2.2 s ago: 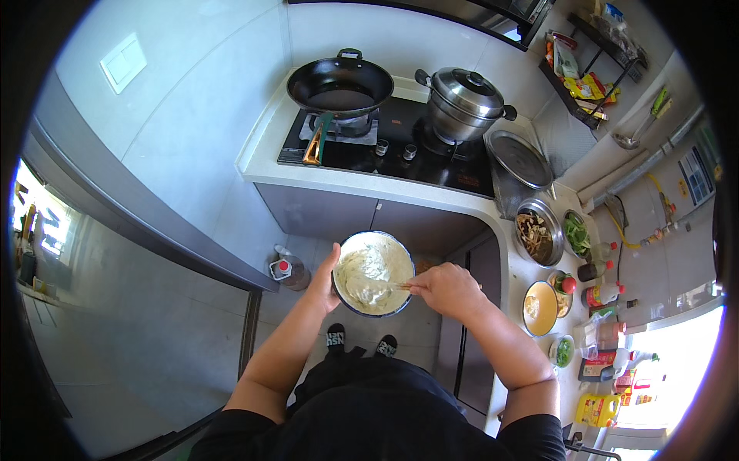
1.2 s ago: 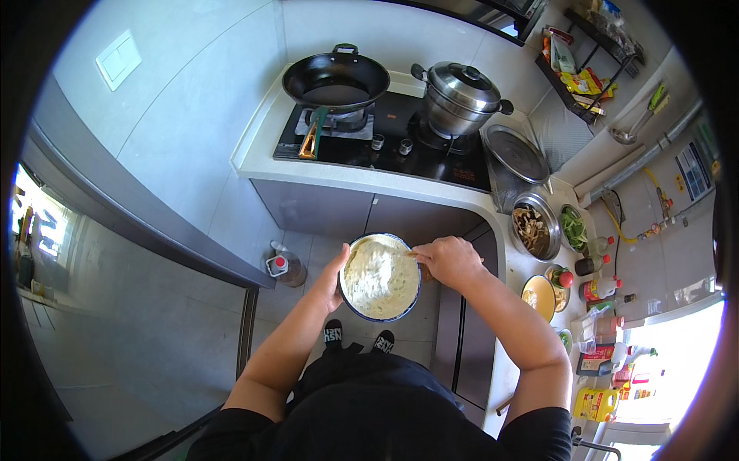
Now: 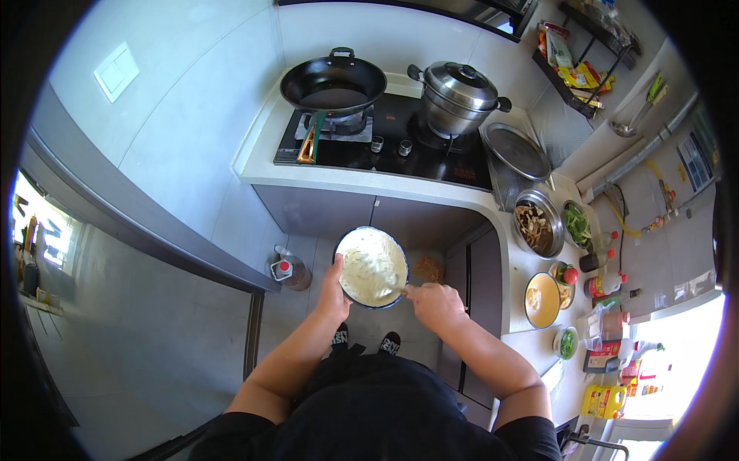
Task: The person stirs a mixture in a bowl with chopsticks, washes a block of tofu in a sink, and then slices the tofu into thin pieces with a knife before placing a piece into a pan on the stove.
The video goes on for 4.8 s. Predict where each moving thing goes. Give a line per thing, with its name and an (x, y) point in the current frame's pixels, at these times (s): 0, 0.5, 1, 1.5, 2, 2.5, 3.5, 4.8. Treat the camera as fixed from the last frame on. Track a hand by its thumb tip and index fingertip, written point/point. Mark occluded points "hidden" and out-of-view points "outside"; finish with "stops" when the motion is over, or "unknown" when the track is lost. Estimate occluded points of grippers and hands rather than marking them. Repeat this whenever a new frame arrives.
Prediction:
pair of wooden chopsticks: (408, 292) (403, 287) (413, 267) (417, 264) (410, 281) (419, 246) (427, 274) (434, 286)
right hand: (415, 296)/(410, 293) (412, 284)/(405, 278) (418, 273)/(412, 265) (422, 269)/(417, 261) (410, 284)/(409, 280) (436, 254)/(428, 244) (435, 282)/(433, 278) (442, 295)/(453, 291)

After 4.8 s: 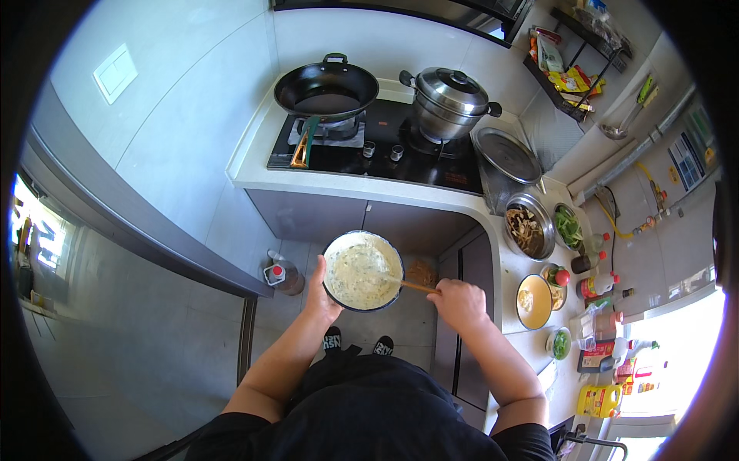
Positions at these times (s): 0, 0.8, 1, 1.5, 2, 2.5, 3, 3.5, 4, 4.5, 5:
white blue-rimmed bowl of batter: (363, 271) (371, 270) (368, 267) (361, 264) (353, 263) (353, 262) (349, 260) (347, 260) (358, 263) (366, 274) (353, 247)
pair of wooden chopsticks: (424, 288) (423, 275) (429, 276) (428, 290) (422, 289) (444, 278) (440, 279) (444, 276) (429, 275) (446, 230) (441, 246)
left hand: (317, 255)/(347, 253) (323, 249)/(356, 249) (319, 247)/(354, 245) (310, 244)/(347, 243) (303, 248)/(341, 245) (301, 250)/(337, 242) (297, 256)/(329, 242) (295, 255)/(327, 242) (306, 249)/(340, 242) (316, 251)/(349, 250) (303, 247)/(328, 235)
right hand: (432, 296)/(443, 293) (420, 276)/(422, 272) (425, 285)/(428, 277) (429, 302)/(426, 295) (431, 300)/(427, 291) (458, 271)/(454, 267) (462, 268)/(457, 263) (458, 265)/(456, 256) (429, 279)/(430, 270) (450, 219)/(446, 211) (448, 235)/(443, 230)

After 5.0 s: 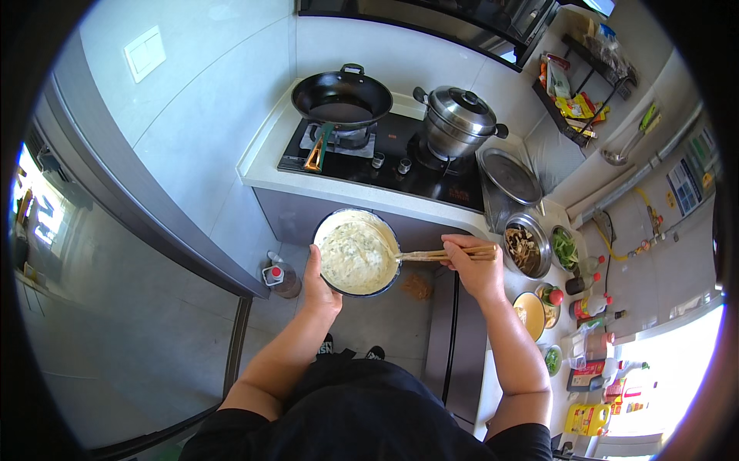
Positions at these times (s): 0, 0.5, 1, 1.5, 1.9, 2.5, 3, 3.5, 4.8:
white blue-rimmed bowl of batter: (357, 251) (359, 247) (368, 256) (371, 255) (381, 261) (379, 250) (379, 250) (380, 255) (370, 276)
pair of wooden chopsticks: (442, 255) (422, 265) (392, 279) (417, 272) (402, 278) (418, 271) (412, 263) (411, 263) (424, 296)
left hand: (309, 246)/(333, 238) (311, 243)/(336, 236) (314, 242)/(349, 236) (318, 240)/(352, 238) (328, 240)/(363, 241) (328, 236)/(356, 235) (328, 237)/(358, 234) (328, 235)/(362, 235) (325, 234)/(362, 247)
right hand: (449, 244)/(444, 239) (419, 257)/(415, 250) (390, 277)/(392, 269) (417, 272)/(420, 266) (402, 281)/(404, 274) (415, 271)/(418, 266) (410, 264)/(412, 257) (410, 264)/(412, 256) (431, 292)/(428, 285)

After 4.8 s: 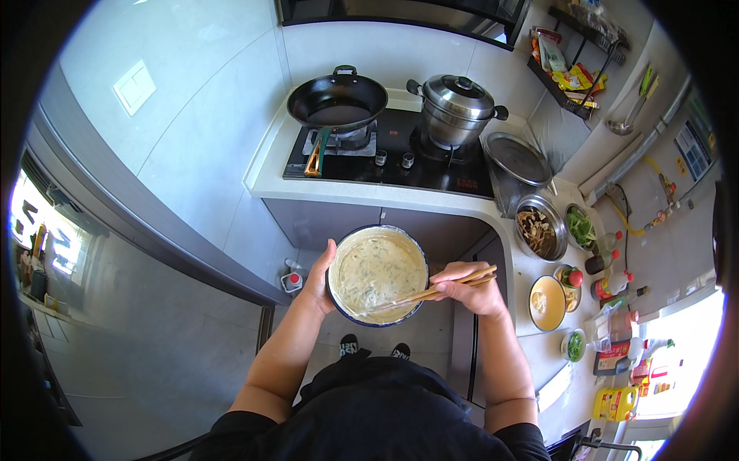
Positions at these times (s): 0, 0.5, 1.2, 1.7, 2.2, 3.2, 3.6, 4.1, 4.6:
white blue-rimmed bowl of batter: (378, 275) (383, 278) (381, 272) (383, 276) (383, 277) (367, 256) (360, 252) (363, 254) (382, 263)
pair of wooden chopsticks: (431, 292) (424, 283) (423, 296) (434, 287) (431, 288) (453, 255) (438, 269) (445, 253) (405, 266)
left hand: (328, 238)/(367, 247) (336, 241)/(372, 251) (337, 246)/(367, 250) (336, 251)/(370, 253) (337, 251)/(372, 255) (322, 252)/(346, 244) (321, 255)/(338, 248) (321, 258)/(340, 249) (332, 259)/(359, 250)
right hand: (438, 287)/(434, 280) (426, 280)/(423, 273) (422, 290)/(419, 283) (431, 286)/(429, 278) (423, 287)/(421, 280) (459, 246)/(456, 241) (437, 259)/(435, 256) (449, 245)/(446, 240) (406, 269)/(404, 262)

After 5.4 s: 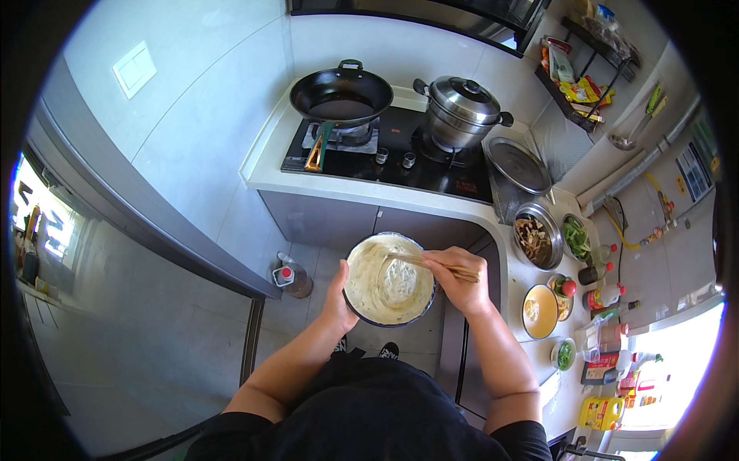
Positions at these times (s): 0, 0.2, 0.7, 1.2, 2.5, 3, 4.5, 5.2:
white blue-rimmed bowl of batter: (389, 279) (376, 268) (389, 279) (389, 280) (373, 274) (385, 288) (381, 278) (377, 272)
pair of wooden chopsticks: (433, 264) (434, 279) (438, 275) (428, 296) (445, 277) (419, 287) (435, 295) (438, 295)
left hand: (340, 259)/(371, 257) (326, 253)/(359, 247) (342, 257)/(373, 257) (344, 257)/(375, 260) (325, 261)/(355, 255) (337, 271)/(367, 268) (341, 263)/(363, 261) (342, 257)/(357, 261)
right hand: (428, 264)/(427, 255) (436, 281)/(434, 273) (430, 270)/(430, 263) (422, 287)/(418, 281) (446, 270)/(443, 263) (418, 277)/(415, 272) (435, 284)/(430, 287) (444, 281)/(435, 283)

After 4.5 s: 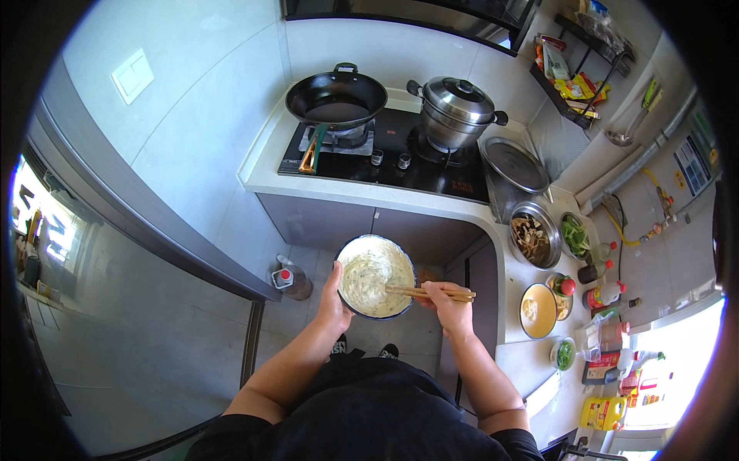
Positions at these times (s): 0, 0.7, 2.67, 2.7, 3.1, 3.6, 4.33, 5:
pair of wooden chopsticks: (428, 293) (432, 293) (419, 296) (423, 299) (420, 283) (400, 286) (427, 284) (380, 298)
right hand: (428, 282)/(423, 286) (437, 279)/(428, 281) (410, 289)/(417, 285) (412, 289)/(418, 285) (409, 280)/(416, 277) (397, 287)/(402, 285) (420, 279)/(425, 276) (376, 300)/(379, 295)

